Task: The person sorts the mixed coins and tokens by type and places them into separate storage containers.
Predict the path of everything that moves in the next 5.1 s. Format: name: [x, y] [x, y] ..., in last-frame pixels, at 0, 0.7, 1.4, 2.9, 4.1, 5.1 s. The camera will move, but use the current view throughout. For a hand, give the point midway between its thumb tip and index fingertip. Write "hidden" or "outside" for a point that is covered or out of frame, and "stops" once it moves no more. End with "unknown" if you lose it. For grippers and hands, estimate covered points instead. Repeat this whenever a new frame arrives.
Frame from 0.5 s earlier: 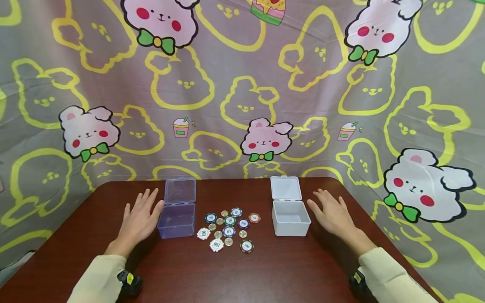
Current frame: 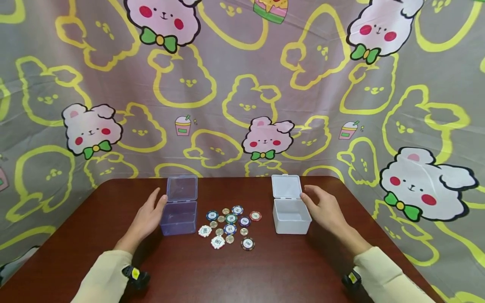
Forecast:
left hand: [160, 191] [160, 192] [164, 197] stops
right hand: [303, 192] [269, 201] [245, 220] [244, 234] stops

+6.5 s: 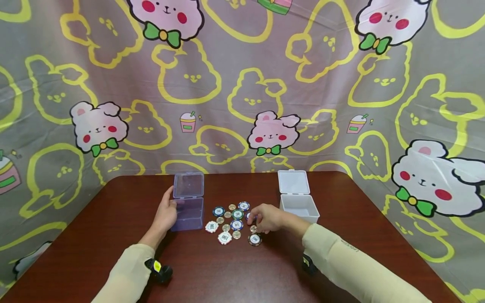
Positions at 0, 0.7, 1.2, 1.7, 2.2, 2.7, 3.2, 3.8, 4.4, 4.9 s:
small gold coin: [253, 229] [252, 229] [252, 229] [252, 225] [251, 226] [251, 226] [250, 225] [251, 225] [249, 224] [234, 217]
right hand: [254, 229] [254, 230] [255, 232] [253, 227] [251, 227] [251, 227] [251, 228] [251, 227] [248, 226] [234, 217]

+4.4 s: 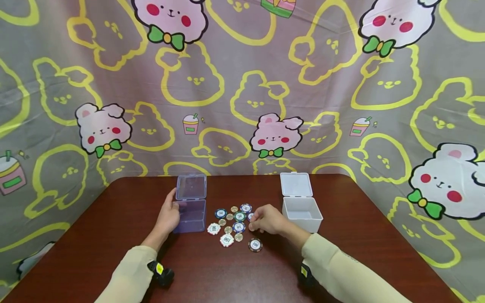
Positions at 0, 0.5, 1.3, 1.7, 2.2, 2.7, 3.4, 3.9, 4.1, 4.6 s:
small gold coin: [252, 226] [236, 219] [209, 211] [199, 210] [190, 224] stops
right hand: [251, 228] [236, 219] [207, 209] [197, 209] [197, 209] [205, 217] [229, 232] [239, 236] [238, 237] [236, 240]

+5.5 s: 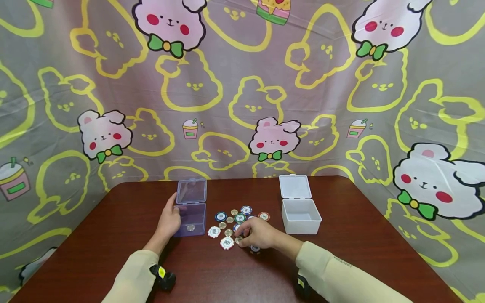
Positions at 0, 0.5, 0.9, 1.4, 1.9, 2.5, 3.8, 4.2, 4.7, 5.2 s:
small gold coin: [238, 241] [239, 240] [239, 240] [241, 240] [241, 238] [242, 239] [214, 219] [202, 214] [197, 212] [187, 222]
right hand: [236, 242] [238, 241] [239, 241] [240, 242] [241, 240] [241, 238] [214, 217] [203, 213] [197, 210] [204, 210]

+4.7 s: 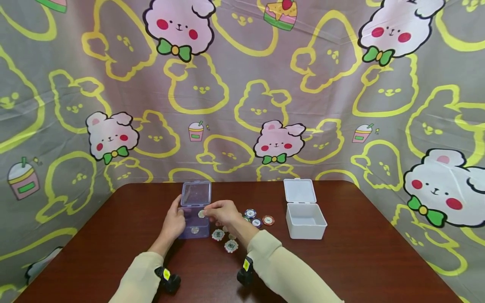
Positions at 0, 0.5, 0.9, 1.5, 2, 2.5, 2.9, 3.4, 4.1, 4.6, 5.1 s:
small gold coin: [202, 214] [192, 224] stops
right hand: [202, 212] [209, 212] [217, 217] [229, 230] [232, 236] [231, 238] [230, 239] [231, 239] stops

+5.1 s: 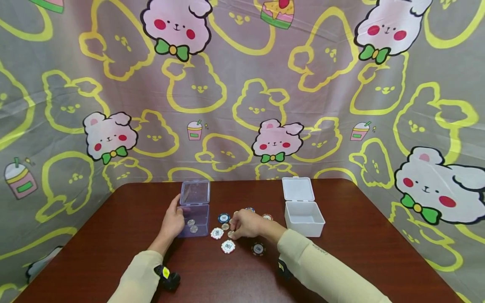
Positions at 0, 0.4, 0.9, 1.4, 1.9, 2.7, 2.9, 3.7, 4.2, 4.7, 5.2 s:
small gold coin: [231, 234] [231, 235] [231, 234] [231, 234] [230, 234] [230, 234] [230, 233] [217, 225] [211, 219] [203, 214] [192, 228]
right hand: [232, 235] [231, 236] [232, 236] [232, 236] [231, 235] [231, 235] [230, 234] [218, 226] [213, 220] [206, 215] [204, 215]

